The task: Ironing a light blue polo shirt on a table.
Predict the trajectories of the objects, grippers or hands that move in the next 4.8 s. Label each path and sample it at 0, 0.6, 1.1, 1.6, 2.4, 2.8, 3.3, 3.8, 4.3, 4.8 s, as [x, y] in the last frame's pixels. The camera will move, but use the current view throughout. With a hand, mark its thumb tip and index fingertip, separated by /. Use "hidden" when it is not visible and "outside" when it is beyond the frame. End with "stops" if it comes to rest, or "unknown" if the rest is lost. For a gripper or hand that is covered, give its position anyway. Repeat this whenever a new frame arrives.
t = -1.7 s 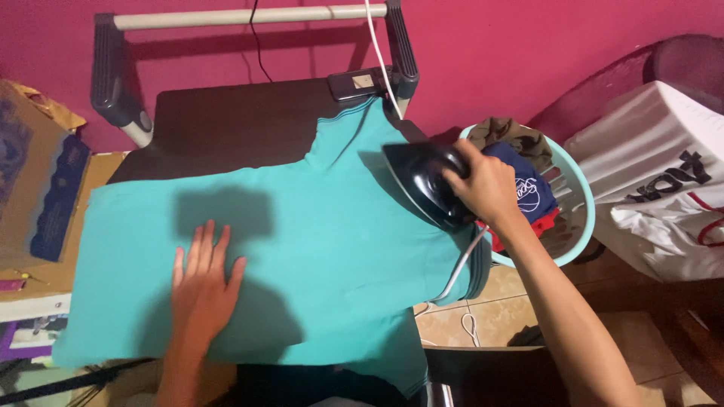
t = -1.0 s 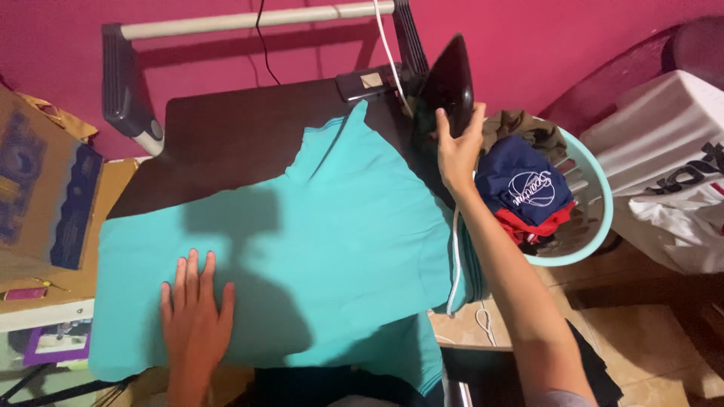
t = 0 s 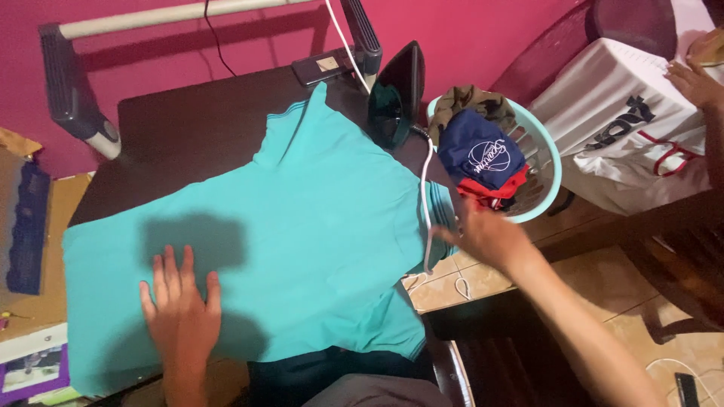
black clothes iron: [396, 98] [396, 98] [396, 98] [391, 90] [386, 84] stops
light blue polo shirt: [266, 251] [266, 251] [266, 251] [266, 251] [267, 238] [263, 237] [273, 225] [275, 222] [273, 228] [269, 227]
left hand: [209, 277]/[186, 250] [208, 277]/[186, 251] [209, 277]/[185, 251] [211, 277]/[185, 251] [196, 206]/[176, 180] [288, 179]/[297, 156] [278, 169]/[277, 147] [169, 255]/[137, 232] [184, 228]/[159, 204] [196, 257]/[158, 233]
right hand: [427, 232]/[464, 222] [480, 216]/[479, 215] [409, 143]/[434, 111] [388, 127]/[409, 100] [353, 197]/[360, 165] [349, 218]/[359, 187] [356, 217]/[363, 186] [364, 213]/[372, 182] stops

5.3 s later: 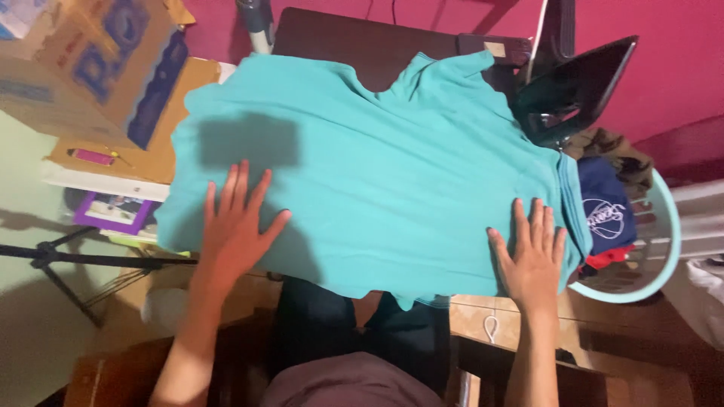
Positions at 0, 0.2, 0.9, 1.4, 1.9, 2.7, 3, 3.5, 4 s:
black clothes iron: [571, 95] [571, 95] [571, 95] [571, 95] [583, 96] outside [714, 290] [691, 308] [529, 233]
left hand: [288, 213]/[268, 173] [268, 186]/[259, 159] [338, 111]/[335, 77] [309, 173]/[296, 139] [310, 174]/[294, 141] [488, 182]/[508, 166] [547, 182]/[568, 162] [498, 167]/[519, 149] [424, 166]/[432, 133]
right hand: [489, 231]/[517, 202] [486, 222]/[509, 190] [467, 192]/[497, 159] [569, 137]/[621, 139] [573, 122]/[602, 112] outside [714, 317]/outside [700, 306]/[718, 281] [513, 209]/[517, 194]

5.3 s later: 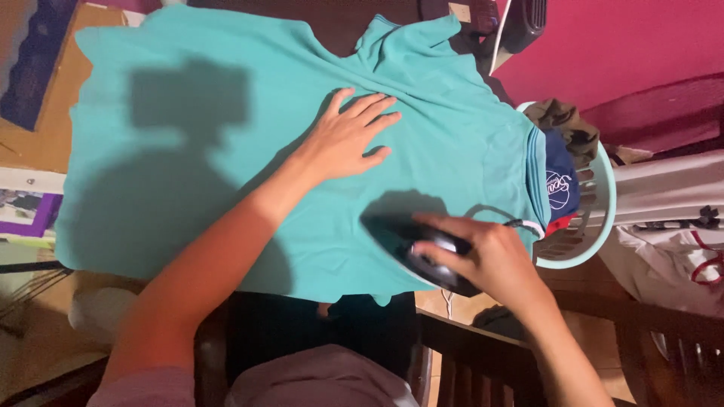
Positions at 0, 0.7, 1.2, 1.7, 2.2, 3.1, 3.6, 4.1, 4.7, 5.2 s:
black clothes iron: [428, 251] [418, 249] [402, 237] [377, 234] [367, 235] [345, 283] [418, 222] [452, 229] [476, 222] [494, 218]
left hand: [387, 149]/[398, 119] [387, 147]/[397, 117] [380, 138]/[389, 118] [357, 119]/[373, 110] [358, 118]/[371, 111] [365, 126]/[372, 113] [353, 123]/[361, 120] [383, 168]/[399, 152] [379, 179]/[411, 183] [371, 181]/[413, 180]
right hand: [420, 247]/[425, 219] [403, 252]/[409, 222] [387, 235]/[400, 212] [374, 230]/[390, 207] [365, 231]/[383, 212] [335, 294]/[347, 270] [407, 193]/[435, 187] [450, 209]/[479, 205] [480, 197]/[505, 196] [497, 193]/[520, 194]

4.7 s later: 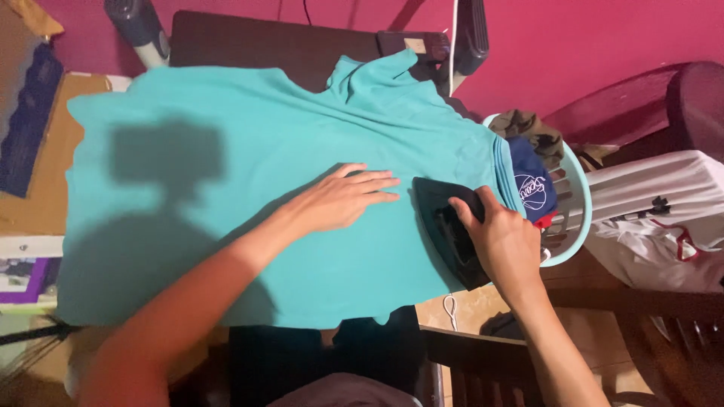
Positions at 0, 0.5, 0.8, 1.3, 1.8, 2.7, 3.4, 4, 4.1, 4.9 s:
black clothes iron: [454, 228] [468, 222] [477, 220] [490, 219] [521, 234] [514, 217] [505, 217] [497, 223] [495, 220] [495, 217]
left hand: [360, 201]/[390, 201] [353, 203]/[391, 198] [353, 200]/[393, 193] [355, 200]/[388, 191] [357, 197]/[391, 191] [424, 184]/[431, 173] [430, 181]/[446, 165] [435, 189]/[450, 167] [436, 189]/[450, 166] [415, 186]/[425, 148]
right hand: [454, 205]/[477, 202] [469, 199]/[490, 198] [483, 195]/[502, 193] [493, 191]/[514, 190] [503, 218]/[517, 203] [510, 204]/[521, 176] [501, 195]/[507, 175] [498, 205]/[505, 186] [495, 200]/[503, 180] [491, 202]/[500, 179]

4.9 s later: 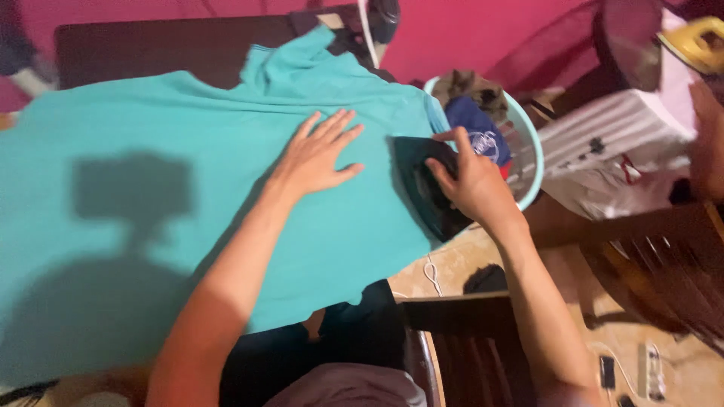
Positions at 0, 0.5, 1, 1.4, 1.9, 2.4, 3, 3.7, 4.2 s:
black clothes iron: [434, 184] [433, 204] [374, 242] [311, 277] [278, 266] [265, 265] [221, 281] [168, 271] [130, 287]
left hand: [357, 168]/[360, 128] [353, 160]/[358, 128] [333, 144]/[331, 121] [155, 276]/[101, 254] [118, 295]/[61, 274] [72, 315]/[32, 286] [21, 296]/outside [24, 296]/[12, 294] [17, 303]/[5, 302]
right hand: [427, 171]/[433, 145] [414, 206]/[436, 201] [356, 243]/[383, 233] [285, 257]/[308, 268] [275, 226]/[270, 227] [255, 231]/[262, 233] [206, 243]/[215, 252] [132, 233]/[150, 242] [78, 251]/[111, 245]

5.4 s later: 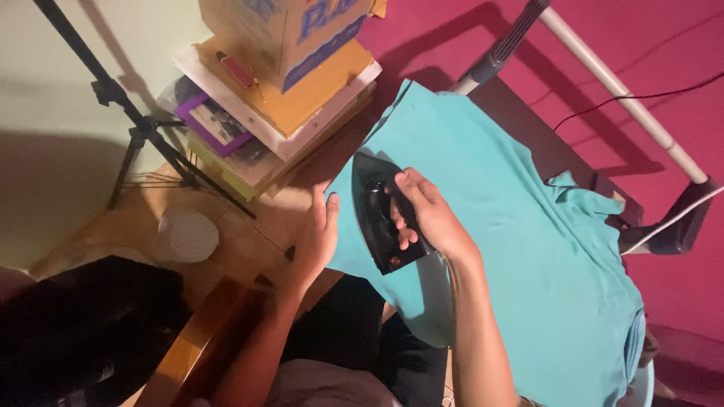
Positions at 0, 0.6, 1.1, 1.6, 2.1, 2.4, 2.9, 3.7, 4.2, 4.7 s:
black clothes iron: [386, 213] [420, 243] [521, 277] [549, 335] [452, 277] [431, 264] [573, 303] [586, 318] [609, 350] [610, 379]
left hand: [336, 187]/[326, 173] [337, 192]/[328, 182] [327, 187]/[312, 180] [326, 185]/[304, 174] [311, 178]/[307, 172] [307, 175]/[310, 171] [302, 175]/[301, 180] [301, 178]/[296, 170] [294, 175]/[293, 178] unknown
right hand: [396, 176]/[389, 195] [426, 205]/[412, 218] [548, 244]/[527, 254] [571, 304]/[551, 317] [448, 234]/[438, 254] [436, 217]/[419, 238] [599, 270]/[574, 285] [623, 292]/[597, 308] [645, 323]/[626, 339] [644, 351]/[615, 358]

